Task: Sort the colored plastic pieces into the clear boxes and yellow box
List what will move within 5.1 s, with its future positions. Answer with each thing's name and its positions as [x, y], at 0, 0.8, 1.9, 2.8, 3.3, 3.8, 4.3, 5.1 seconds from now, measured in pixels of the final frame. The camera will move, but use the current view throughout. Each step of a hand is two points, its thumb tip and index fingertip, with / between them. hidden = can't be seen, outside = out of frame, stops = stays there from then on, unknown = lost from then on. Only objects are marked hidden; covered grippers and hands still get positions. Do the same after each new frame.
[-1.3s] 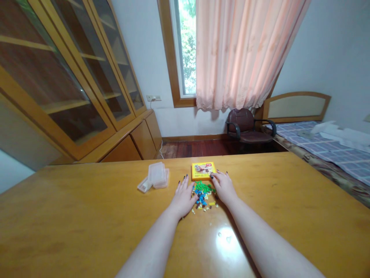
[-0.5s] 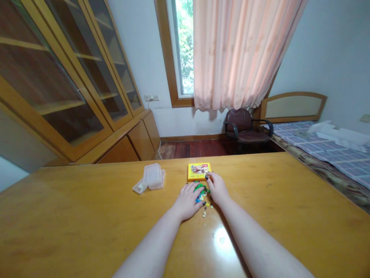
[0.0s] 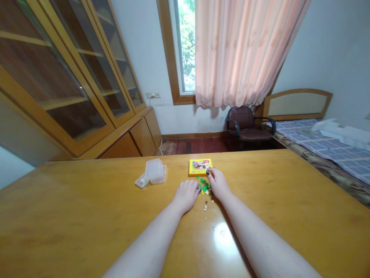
pile of small colored plastic pieces: [202, 188] [198, 190] [201, 189] [203, 192] [201, 187] [194, 189] stops
left hand: [200, 190]/[198, 189] [195, 189]/[194, 180] [200, 192]/[193, 177] [204, 197]/[206, 185] [192, 186]/[190, 185] [184, 178]/[185, 183] [190, 188]/[182, 180] [187, 184]/[176, 175]
right hand: [208, 174]/[207, 171] [202, 185]/[198, 179] [205, 177]/[202, 173] [209, 173]/[205, 174] [210, 172]/[206, 176] stops

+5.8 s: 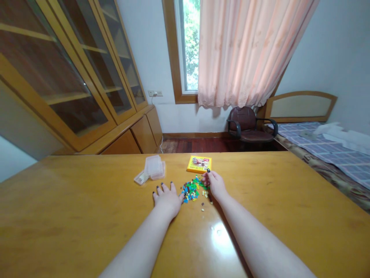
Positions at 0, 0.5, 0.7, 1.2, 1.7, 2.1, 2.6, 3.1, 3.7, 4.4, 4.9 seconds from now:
left hand: [183, 194]/[171, 184] [200, 199]/[198, 182] [198, 196]/[198, 182] [194, 189]/[193, 184] [193, 185]/[192, 185] [193, 193]/[184, 181] [194, 191]/[192, 177] [191, 191]/[189, 181] [189, 188]/[187, 180] [193, 189]/[196, 183] [211, 219]/[210, 196]
right hand: [207, 172]/[204, 176] [207, 172]/[202, 173] [203, 176]/[197, 175] [205, 173]/[200, 175] [206, 173]/[200, 175] [203, 176]/[199, 175] [198, 182]/[196, 178] [201, 186]/[197, 180] [198, 184]/[196, 182] [200, 179]/[198, 180] [213, 169]/[207, 173]

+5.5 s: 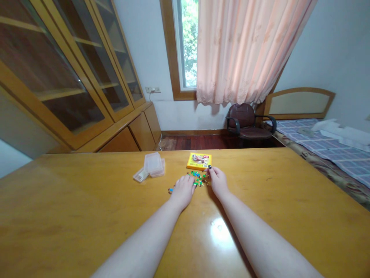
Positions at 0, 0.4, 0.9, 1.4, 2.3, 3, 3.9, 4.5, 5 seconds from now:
left hand: [196, 186]/[194, 184] [191, 185]/[187, 180] [196, 190]/[192, 175] [199, 190]/[199, 177] [193, 181]/[192, 182] [195, 184]/[190, 172] stops
right hand: [210, 168]/[205, 172] [209, 168]/[204, 172] [207, 169]/[203, 173] [205, 171]/[202, 175] [206, 170]/[203, 175] [200, 182]/[196, 173] [195, 186]/[193, 171] [195, 184]/[194, 170] [197, 183]/[195, 171]

